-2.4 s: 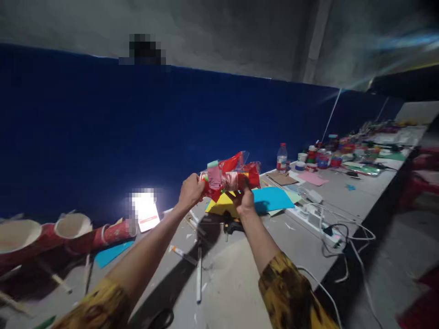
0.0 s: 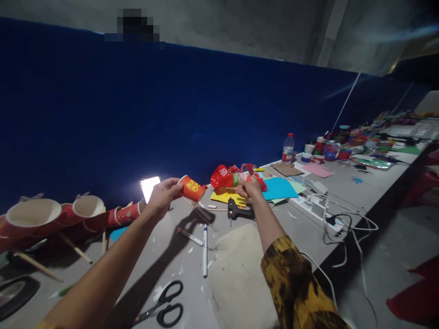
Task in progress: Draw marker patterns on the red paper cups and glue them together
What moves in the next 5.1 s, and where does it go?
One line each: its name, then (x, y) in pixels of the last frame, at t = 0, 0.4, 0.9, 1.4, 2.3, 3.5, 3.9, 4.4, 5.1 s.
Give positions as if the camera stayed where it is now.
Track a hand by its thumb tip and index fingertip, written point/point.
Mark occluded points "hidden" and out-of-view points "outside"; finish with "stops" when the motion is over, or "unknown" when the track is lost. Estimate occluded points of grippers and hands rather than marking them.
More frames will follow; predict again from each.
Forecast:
red paper cup: (192, 189) (165, 223) (156, 243) (161, 245) (165, 256) (162, 260) (165, 256) (165, 257) (165, 264)
left hand: (187, 184)/(184, 183) (150, 222)/(151, 222) (167, 256)/(151, 230) (157, 257)/(154, 235) (152, 255)/(147, 259) (149, 261)/(143, 262) (155, 259)/(148, 260) (155, 260)/(146, 265) (153, 257)/(157, 254)
right hand: (238, 177)/(243, 179) (209, 187)/(211, 188) (166, 257)/(157, 228) (176, 254)/(163, 236) (177, 262)/(163, 248) (172, 266)/(160, 253) (172, 263)/(159, 248) (177, 262)/(164, 245) (182, 266)/(163, 251)

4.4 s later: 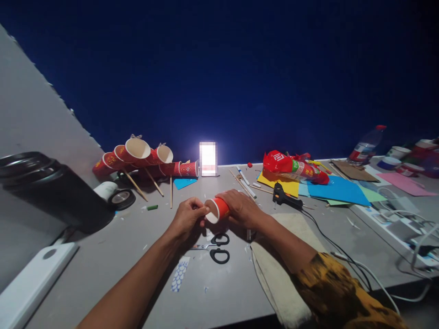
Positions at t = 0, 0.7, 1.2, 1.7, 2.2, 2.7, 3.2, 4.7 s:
left hand: (211, 210)/(203, 210) (209, 207)/(212, 205) (206, 208)/(205, 208) (212, 209)/(210, 207) (209, 208)/(204, 207) (211, 206)/(207, 209) (212, 206)/(205, 209) (206, 199)/(207, 201)

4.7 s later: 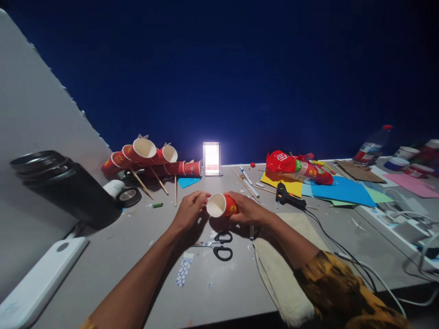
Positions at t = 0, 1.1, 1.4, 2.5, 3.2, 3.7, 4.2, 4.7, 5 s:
red paper cup: (222, 206) (221, 193) (210, 197) (189, 183) (193, 194) (189, 195) (192, 195) stops
white marker with blue tip: (252, 231) (252, 231) (252, 231) (252, 231) (252, 231) (252, 231) (256, 210) (222, 177) (202, 172)
left hand: (210, 197)/(210, 199) (221, 208)/(219, 193) (217, 205)/(213, 193) (180, 179)/(194, 178) (187, 189)/(198, 189) (184, 189)/(195, 185) (188, 189)/(199, 186) (189, 189)/(203, 188) (188, 189)/(203, 187)
right hand: (231, 219)/(220, 202) (220, 209)/(226, 178) (219, 221)/(215, 188) (238, 207)/(240, 200) (240, 192)/(236, 183) (261, 181)/(262, 185) (253, 207)/(259, 208) (229, 175)/(223, 173) (211, 189)/(215, 178)

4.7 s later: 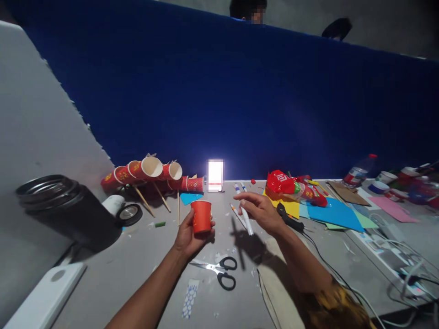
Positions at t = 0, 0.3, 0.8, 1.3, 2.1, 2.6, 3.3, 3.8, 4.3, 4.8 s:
red paper cup: (201, 217) (201, 216) (203, 217) (202, 217) (203, 219) (205, 220) (205, 221) (205, 221) (206, 223) (208, 224)
white marker with blue tip: (246, 220) (224, 211) (242, 198) (238, 202) (233, 209) (230, 210) (228, 214) (231, 211) (235, 209) (234, 212)
left hand: (196, 209)/(209, 208) (195, 209)/(209, 207) (194, 210)/(207, 209) (196, 211)/(206, 208) (197, 210)/(209, 210) (199, 210)/(210, 211) (200, 210)/(210, 212) (198, 210)/(211, 212) (202, 211)/(213, 215) (206, 213)/(212, 213)
right hand: (241, 204)/(234, 199) (223, 216)/(225, 204) (239, 199)/(239, 200) (235, 203)/(235, 205) (227, 210)/(227, 211) (226, 211)/(226, 212) (224, 215)/(225, 219) (228, 211)/(228, 215) (230, 208)/(231, 212) (228, 211)/(227, 215)

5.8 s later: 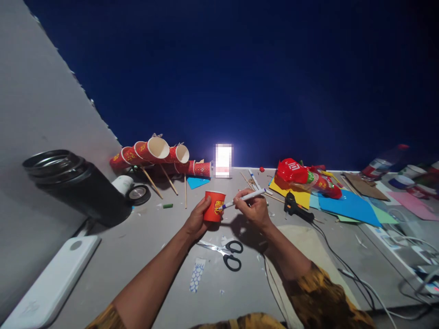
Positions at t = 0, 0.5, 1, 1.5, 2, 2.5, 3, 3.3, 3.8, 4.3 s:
left hand: (211, 197)/(218, 197) (208, 195)/(219, 198) (203, 193)/(217, 194) stops

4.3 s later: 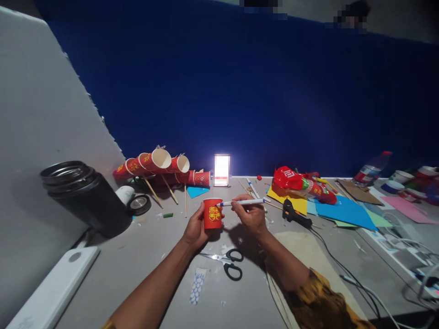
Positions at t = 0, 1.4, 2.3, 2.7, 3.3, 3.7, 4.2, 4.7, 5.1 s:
white marker with blue tip: (241, 203) (240, 203) (246, 198) (245, 199) (246, 198) (248, 197) (241, 204) (248, 198) (249, 196)
right hand: (234, 202)/(234, 204) (231, 203)/(232, 204) (239, 196)/(239, 200) (238, 197)/(238, 201) (239, 196)/(239, 200) (242, 194)/(242, 199) (234, 203)/(234, 205) (241, 196)/(241, 200) (243, 194)/(243, 198)

